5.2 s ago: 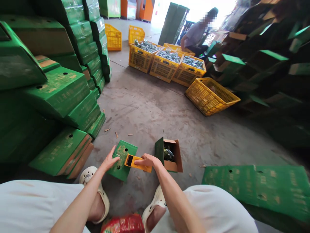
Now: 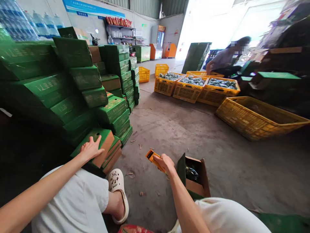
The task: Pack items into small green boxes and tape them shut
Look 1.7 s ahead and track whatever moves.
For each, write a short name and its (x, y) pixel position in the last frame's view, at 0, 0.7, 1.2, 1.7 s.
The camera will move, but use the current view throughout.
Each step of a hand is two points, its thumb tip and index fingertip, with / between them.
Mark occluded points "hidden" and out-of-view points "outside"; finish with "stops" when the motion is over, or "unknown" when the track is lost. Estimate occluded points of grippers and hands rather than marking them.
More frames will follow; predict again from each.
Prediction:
small green box: (193, 177) (193, 177) (193, 181) (162, 180)
yellow tape dispenser: (157, 161) (174, 147) (222, 172) hidden
dark green wrapped items: (192, 173) (192, 173) (193, 178) (163, 180)
left hand: (101, 148)/(100, 135) (130, 154)/(132, 144) (182, 186)/(181, 182) (153, 168)/(151, 170)
right hand: (154, 156)/(159, 162) (171, 142)/(175, 152) (220, 168)/(228, 176) unknown

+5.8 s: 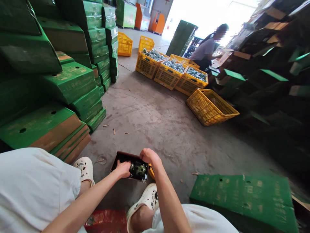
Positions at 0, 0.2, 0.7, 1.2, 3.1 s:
dark green wrapped items: (137, 170) (134, 168) (139, 165) (132, 167) (123, 165)
left hand: (127, 174)/(131, 163) (128, 172)/(132, 159) (138, 176)/(138, 171) (126, 169)/(126, 164) unknown

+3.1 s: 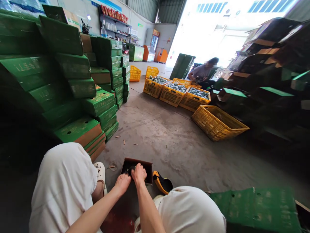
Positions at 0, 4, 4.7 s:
small green box: (137, 172) (132, 160) (129, 162)
dark green wrapped items: (131, 171) (132, 161) (129, 159)
right hand: (134, 170)/(137, 166) (132, 164)/(137, 162) (134, 156)/(135, 152)

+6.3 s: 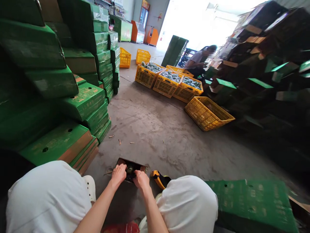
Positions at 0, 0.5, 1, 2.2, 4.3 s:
small green box: (131, 171) (132, 172) (131, 172) (129, 173) (124, 175)
dark green wrapped items: (130, 172) (129, 173) (130, 170) (132, 174) (126, 177)
left hand: (125, 173)/(128, 170) (125, 173)/(121, 176) (120, 173)/(126, 167) unknown
right hand: (136, 178)/(135, 174) (140, 173)/(138, 169) (135, 170)/(136, 167) (141, 170)/(139, 168) (136, 175)/(133, 169)

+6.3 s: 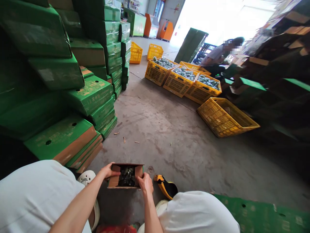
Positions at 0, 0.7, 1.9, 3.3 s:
small green box: (125, 176) (125, 174) (131, 175) (139, 171)
dark green wrapped items: (127, 177) (129, 169) hidden hidden
right hand: (137, 176)/(139, 178) (130, 171)/(136, 169) (128, 182)/(126, 169) (156, 174)/(155, 164)

